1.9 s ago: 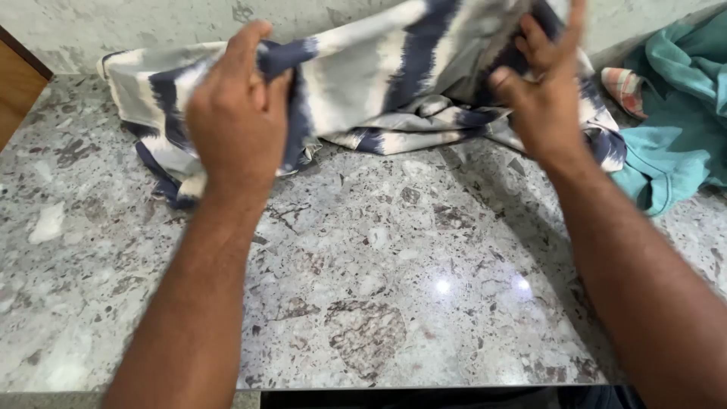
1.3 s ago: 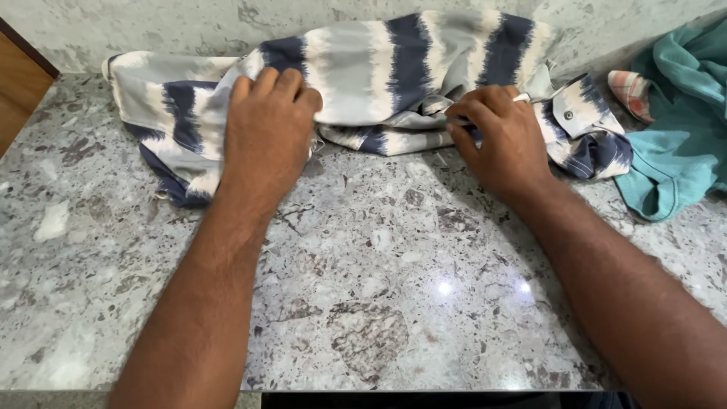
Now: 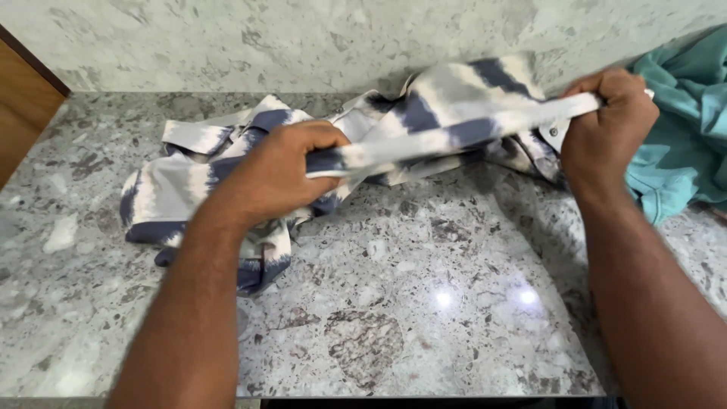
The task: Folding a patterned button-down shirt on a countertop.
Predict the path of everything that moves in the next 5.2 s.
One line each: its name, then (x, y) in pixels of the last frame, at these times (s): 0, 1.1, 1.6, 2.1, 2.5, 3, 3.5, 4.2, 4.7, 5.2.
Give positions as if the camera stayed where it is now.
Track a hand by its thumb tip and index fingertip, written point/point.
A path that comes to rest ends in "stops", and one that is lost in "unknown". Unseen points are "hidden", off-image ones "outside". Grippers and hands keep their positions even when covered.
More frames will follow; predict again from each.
navy, grey and white striped button-down shirt: (381, 142) (389, 235) (383, 240) (361, 249) (354, 259) (378, 252) (398, 259) (392, 255) (381, 243) (374, 228)
left hand: (345, 187)/(351, 160) (142, 333)/(123, 293) (26, 293)/outside unknown
right hand: (591, 95)/(575, 100) (656, 316)/(618, 305) (678, 312)/(643, 305) (703, 320)/(657, 316) (482, 254)/(453, 222) (475, 266)/(494, 206) (448, 278)/(457, 221) (485, 176)/(480, 150) (502, 171)/(486, 140) (524, 148)/(507, 137)

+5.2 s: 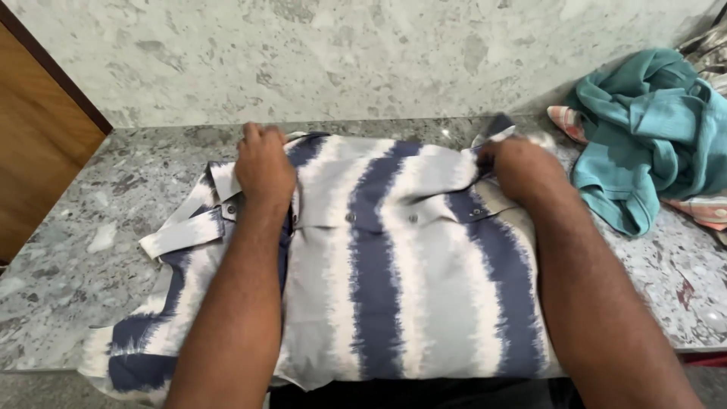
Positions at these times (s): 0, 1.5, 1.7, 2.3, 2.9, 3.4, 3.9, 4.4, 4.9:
navy, grey and white striped button-down shirt: (369, 244) (370, 252) (370, 251) (373, 247) (362, 247) (350, 247) stops
left hand: (272, 148)/(279, 137) (330, 147)/(321, 145) (317, 124)/(315, 129) (354, 155)/(347, 126) (318, 151)/(285, 134) (315, 148)/(286, 132) (296, 130)/(296, 129) (236, 109)/(239, 118) (306, 121)/(308, 109)
right hand: (498, 169)/(482, 160) (454, 159)/(456, 158) (465, 147)/(469, 146) (433, 163)/(447, 129) (438, 184)/(461, 153) (386, 163)/(407, 134) (391, 160)/(409, 132) (394, 162)/(424, 130) (395, 161)/(422, 130)

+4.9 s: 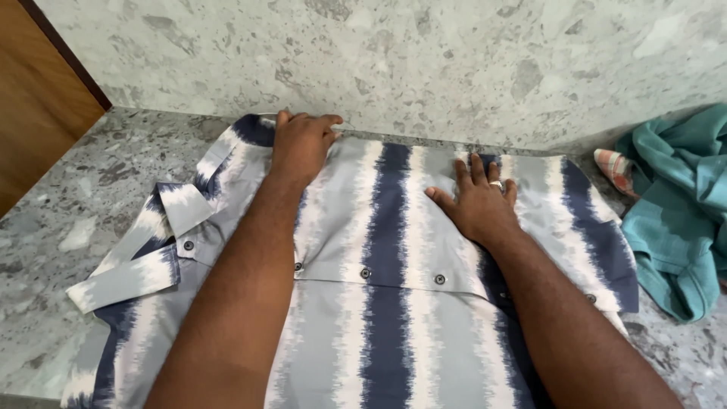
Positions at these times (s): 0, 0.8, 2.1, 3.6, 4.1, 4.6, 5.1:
navy, grey and white striped button-down shirt: (367, 276) (371, 277) (367, 282) (370, 280) (368, 277) (360, 282) (333, 278)
left hand: (336, 134)/(340, 122) (349, 176)/(357, 159) (321, 121)/(329, 110) (345, 170)/(347, 146) (311, 139)/(322, 115) (292, 173)/(260, 140) (264, 156)/(218, 135)
right hand: (429, 192)/(460, 160) (431, 192)/(460, 162) (453, 177)/(476, 171) (470, 185)/(496, 150) (436, 190)/(461, 158) (434, 193)/(446, 169) (396, 190)/(417, 162)

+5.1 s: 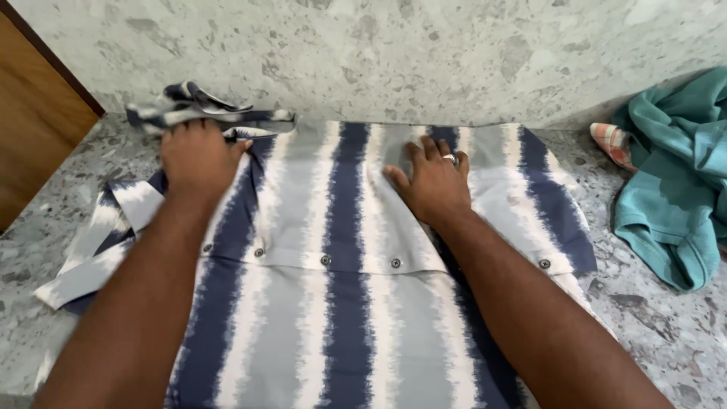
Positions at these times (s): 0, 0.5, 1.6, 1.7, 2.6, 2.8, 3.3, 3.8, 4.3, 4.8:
navy, grey and white striped button-down shirt: (329, 264) (328, 267) (341, 247) (338, 246) (330, 248) (331, 250) (333, 249) (331, 252) (310, 250) (325, 250)
left hand: (255, 147)/(209, 129) (288, 205)/(253, 167) (509, 146)/(486, 117) (492, 144)/(485, 120) (486, 150)/(485, 118) (492, 160)/(489, 123) (487, 118)/(481, 117) (471, 115)/(476, 114) (474, 169)/(486, 136) (518, 157)/(527, 133)
right hand: (387, 173)/(409, 144) (422, 184)/(443, 146) (528, 174)/(513, 161) (554, 156)/(541, 146) (539, 148)/(527, 135) (509, 152)/(499, 150) (489, 168)/(491, 139) (510, 155)/(506, 141) (580, 140)/(581, 131) (581, 172)/(590, 150)

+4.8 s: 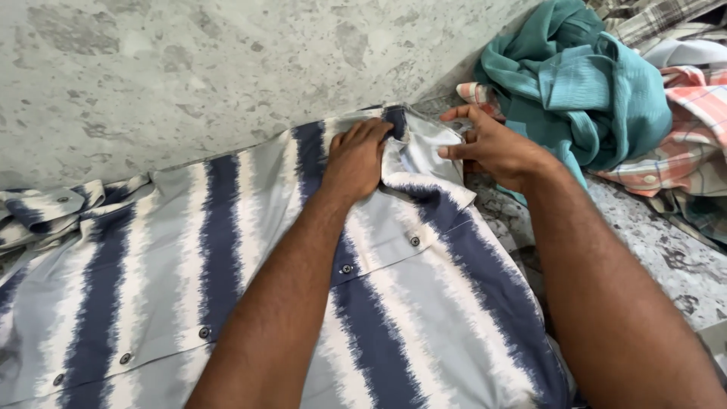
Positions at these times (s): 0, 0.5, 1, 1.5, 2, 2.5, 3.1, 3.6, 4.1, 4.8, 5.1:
navy, grey and white striped button-down shirt: (214, 312) (243, 303) (239, 280) (342, 285) (350, 286) (357, 286) (358, 284) (362, 283) (365, 287) (338, 284) (341, 285)
left hand: (387, 148)/(389, 123) (442, 119)/(420, 113) (421, 145)/(451, 133) (432, 182)/(434, 179) (456, 132)/(456, 124) (467, 139)/(467, 135) (447, 133)/(458, 123) (456, 131)/(459, 126) (452, 135)/(457, 127) (403, 111)/(429, 91) (425, 112)/(443, 101)
right hand: (438, 150)/(445, 123) (478, 185)/(493, 149) (528, 235)/(552, 203) (556, 234)/(545, 201) (548, 196)/(555, 188) (474, 183)/(485, 132) (473, 194)/(479, 168) (473, 202)/(480, 168) (487, 197)/(490, 180) (495, 200)/(497, 168) (507, 201)/(502, 176)

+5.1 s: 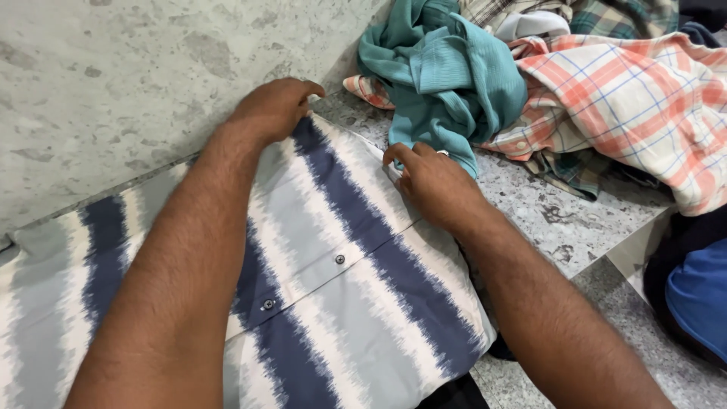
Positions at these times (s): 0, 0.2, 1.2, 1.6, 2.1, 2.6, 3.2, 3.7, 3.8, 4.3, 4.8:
navy, grey and white striped button-down shirt: (252, 309) (253, 306) (174, 321) (178, 334) (165, 340) (176, 340) (183, 331) (185, 345) (185, 346) (183, 366) (142, 379)
left hand: (305, 109)/(322, 94) (309, 102)/(323, 96) (424, 262)/(433, 234) (437, 269)/(434, 233) (440, 273)/(437, 230) (440, 270)/(435, 228) (452, 288)/(436, 224) (462, 291)/(436, 220) (462, 292)/(438, 220) (279, 251)/(266, 204) (59, 352)/(23, 298)
right hand: (399, 184)/(389, 161) (405, 184)/(398, 166) (444, 256)/(461, 262) (469, 271)/(472, 268) (463, 329)/(476, 291) (478, 365)/(499, 325) (469, 381)/(481, 363) (482, 396)/(469, 388) (485, 399)/(472, 387) (457, 328)/(461, 304) (145, 271)/(130, 240)

